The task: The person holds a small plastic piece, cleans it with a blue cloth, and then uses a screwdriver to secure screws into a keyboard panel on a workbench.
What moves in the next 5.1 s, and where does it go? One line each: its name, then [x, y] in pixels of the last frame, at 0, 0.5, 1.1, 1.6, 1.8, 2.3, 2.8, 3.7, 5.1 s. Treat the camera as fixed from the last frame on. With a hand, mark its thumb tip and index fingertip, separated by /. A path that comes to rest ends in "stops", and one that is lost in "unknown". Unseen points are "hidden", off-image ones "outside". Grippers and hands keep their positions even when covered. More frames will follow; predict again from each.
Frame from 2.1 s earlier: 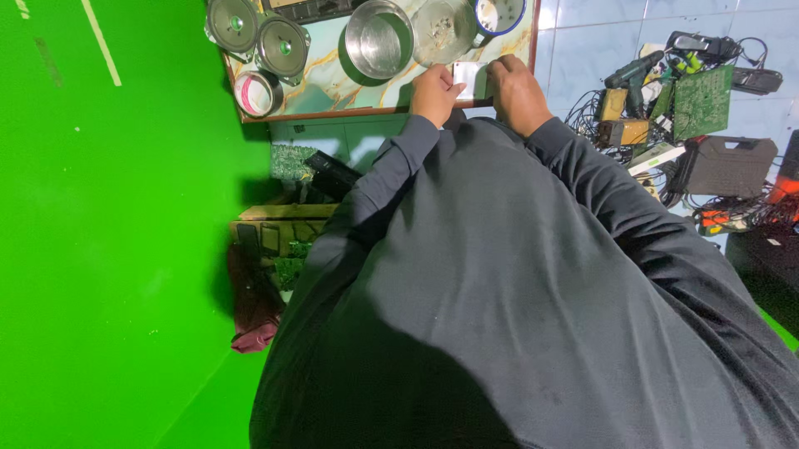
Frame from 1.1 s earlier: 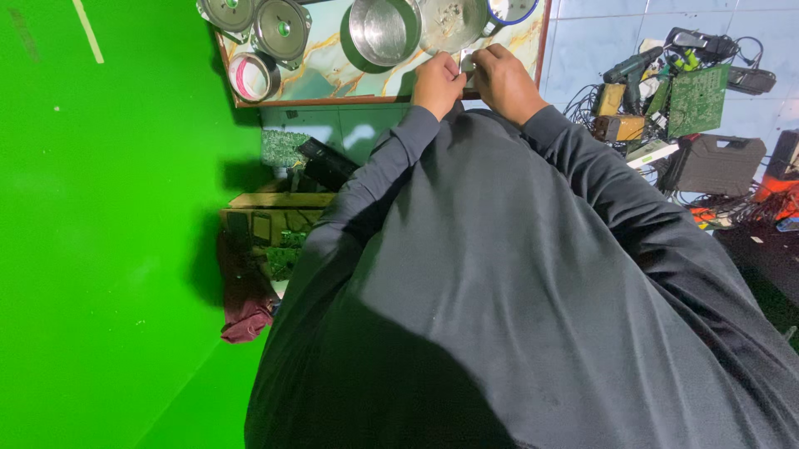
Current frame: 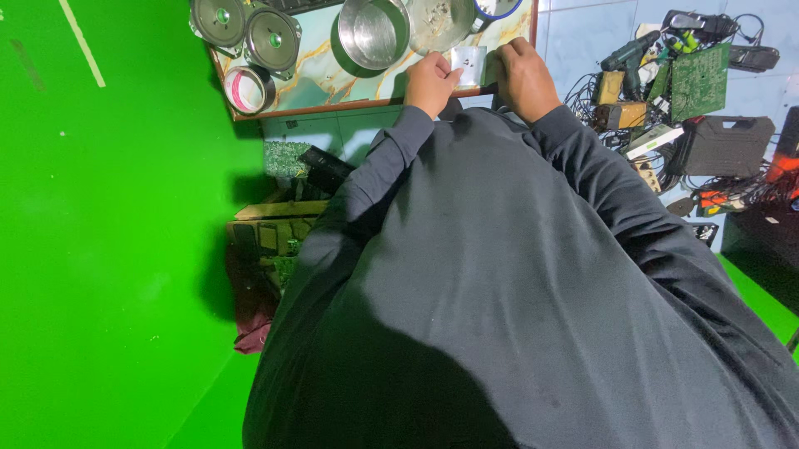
small clear plastic bag of screws: [469, 66] [468, 73] [477, 74] [391, 76] stops
left hand: [460, 71]/[446, 73] [462, 80]/[452, 82] [460, 70]/[457, 72] [470, 75]/[462, 84] [480, 92]/[475, 88] [497, 101]/[501, 29] [432, 113]/[399, 7] [423, 105]/[352, 7] outside
right hand: [497, 67]/[498, 58] [477, 74]/[476, 69] [488, 77]/[494, 70] [498, 68]/[504, 79] [515, 87]/[518, 86] [528, 81]/outside [448, 146]/[424, 34] [430, 61]/outside outside

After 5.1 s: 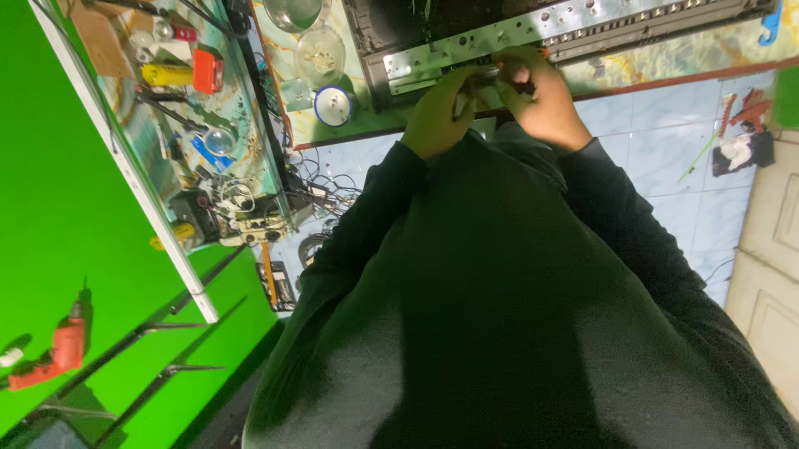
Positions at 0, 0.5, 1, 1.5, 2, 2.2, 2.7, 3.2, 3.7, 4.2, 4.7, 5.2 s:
orange-handled screwdriver: [293, 97] [293, 97] [510, 46] [506, 30] [491, 37] [452, 47] [352, 31] [335, 22] [334, 20] [340, 22] [343, 23] [350, 23]
small wired circuit board: hidden hidden hidden hidden hidden hidden hidden [415, 43] [412, 39] [406, 45] [399, 56] [397, 53]
left hand: [472, 104]/[474, 73] [470, 71]/[468, 63] [469, 73]/[462, 65] [483, 59]/[477, 54] [459, 67]/[449, 65] [426, 67]/[424, 75] [372, 58]/[386, 71] [374, 51]/[385, 63] [382, 52]/[391, 52] [390, 49]/[394, 40] [386, 49]/[395, 41] [386, 50]/[396, 53]
right hand: [508, 89]/[506, 64] [507, 61]/[505, 51] [516, 71]/[515, 48] [512, 45]/[514, 26] [511, 37]/[508, 29] [479, 52]/[472, 34] [395, 69]/[406, 58] [437, 54]/[432, 54] [429, 41]/[422, 50] [412, 49]/[409, 46] [407, 56]/[398, 60] [404, 64]/[398, 57]

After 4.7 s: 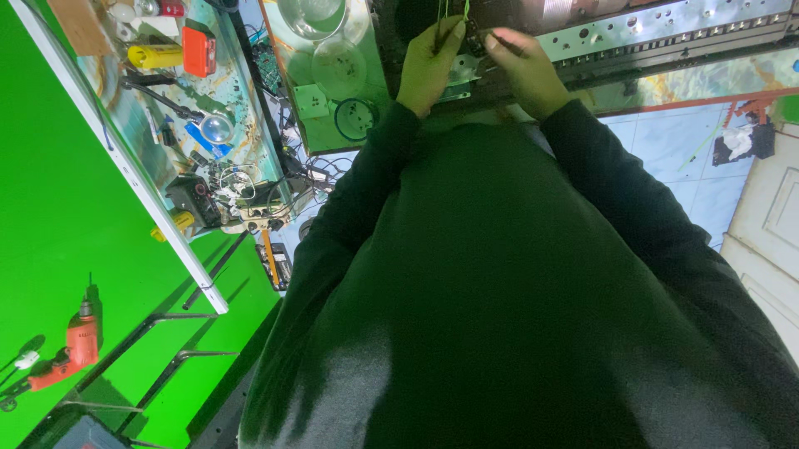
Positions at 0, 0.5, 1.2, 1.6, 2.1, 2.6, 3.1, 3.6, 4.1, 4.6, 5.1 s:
orange-handled screwdriver: [439, 12] [446, 12] [438, 14] [435, 13] [441, 6] outside outside [565, 18] [543, 127] [541, 114] [562, 60]
left hand: [460, 32]/[467, 21] [458, 33]/[467, 34] [463, 36]/[465, 31] [450, 27]/[459, 30] [440, 29]/[455, 19] [449, 26]/[452, 28] [478, 43]/[482, 29] [456, 52]/[459, 36] [453, 60]/[457, 46] [437, 63]/[436, 39] [439, 59]/[440, 50]
right hand: [490, 45]/[475, 47] [485, 54]/[478, 45] [485, 52]/[477, 48] [495, 37]/[490, 27] [502, 23]/outside [497, 22]/outside [498, 13]/[492, 13] [481, 42]/[482, 32] [454, 64]/[454, 54] [463, 70]/[464, 58] [479, 55]/[480, 47]

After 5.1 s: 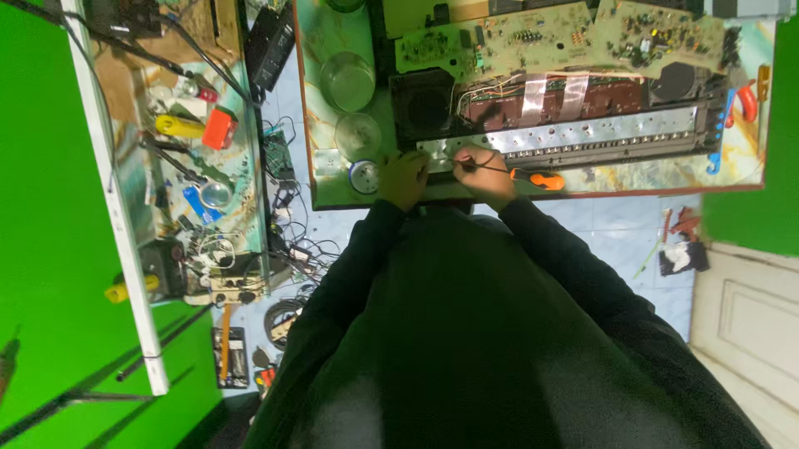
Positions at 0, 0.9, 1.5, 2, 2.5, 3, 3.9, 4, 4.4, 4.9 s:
orange-handled screwdriver: [521, 176] [523, 167] [507, 180] [499, 188] [492, 188] [465, 195] [475, 181] [471, 181] [460, 172] [460, 164]
left hand: [426, 167]/[427, 160] [421, 170]/[422, 162] [426, 184]/[429, 174] [426, 188]/[431, 175] [431, 193]/[430, 179] [417, 174]/[422, 164] [467, 190]/[474, 175] [465, 190]/[469, 173] [453, 182]/[456, 165] [451, 178]/[455, 156]
right hand: [458, 167]/[459, 162] [452, 168]/[455, 162] [444, 178]/[447, 177] [438, 177]/[446, 180] [441, 182]/[448, 184] [433, 176]/[441, 180] [441, 184]/[443, 175] [441, 187]/[441, 177] [480, 168]/[464, 147] [458, 175]/[464, 150]

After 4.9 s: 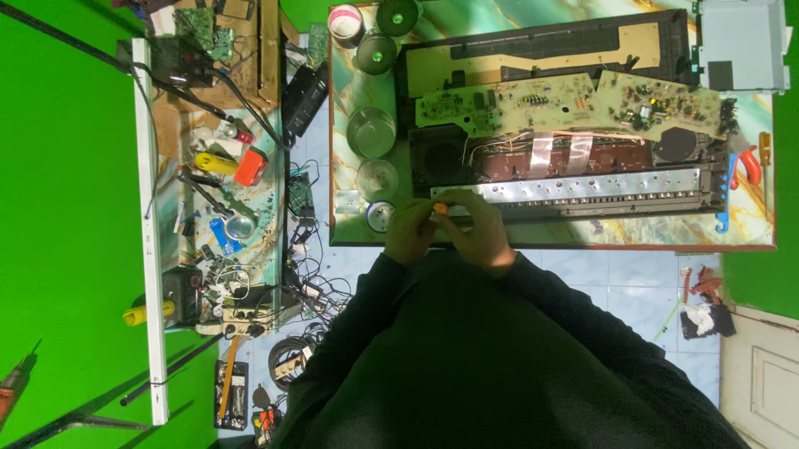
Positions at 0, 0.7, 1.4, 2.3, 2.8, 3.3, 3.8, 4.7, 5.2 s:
orange-handled screwdriver: [441, 210] [443, 216] [436, 219] [438, 221] [442, 223] [440, 224] [458, 226] [438, 226] [443, 225]
left hand: [435, 222]/[439, 202] [441, 225]/[440, 208] [439, 226]/[443, 214] [438, 229]/[443, 213] [438, 229]/[443, 211] [439, 232]/[441, 215] [448, 236]/[451, 214] [443, 234]/[444, 218] [445, 227]/[439, 212]
right hand: [437, 218]/[443, 197] [445, 222]/[442, 205] [443, 225]/[433, 209] [441, 224]/[434, 212] [443, 233]/[440, 212] [441, 235]/[440, 208] [441, 225]/[444, 206] [443, 230]/[436, 216] [440, 231]/[443, 211]

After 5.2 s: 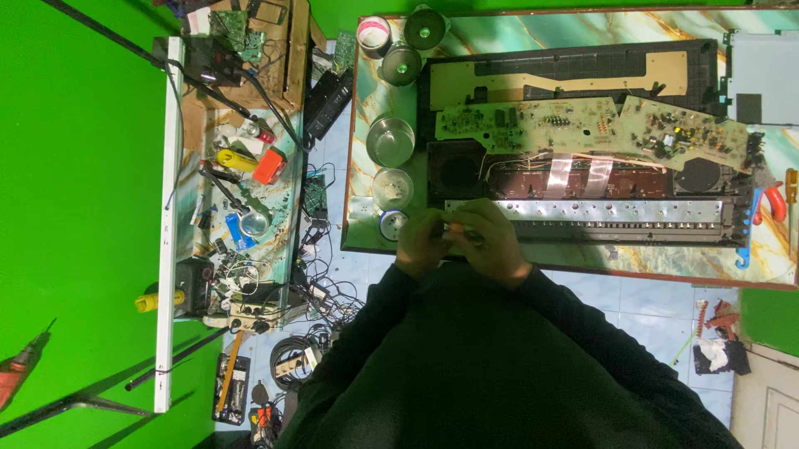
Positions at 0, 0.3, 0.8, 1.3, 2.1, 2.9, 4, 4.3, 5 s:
orange-handled screwdriver: [454, 229] [450, 226] [449, 228] [449, 222] [450, 224] [444, 227] [451, 217] [441, 208] [436, 206]
right hand: [451, 235]/[455, 215] [451, 229]/[451, 217] [447, 233]/[446, 215] [451, 228]/[449, 211] [459, 228]/[453, 212] [443, 241]/[443, 216] [450, 243]/[445, 192] [459, 231]/[453, 214] [449, 230]/[446, 218]

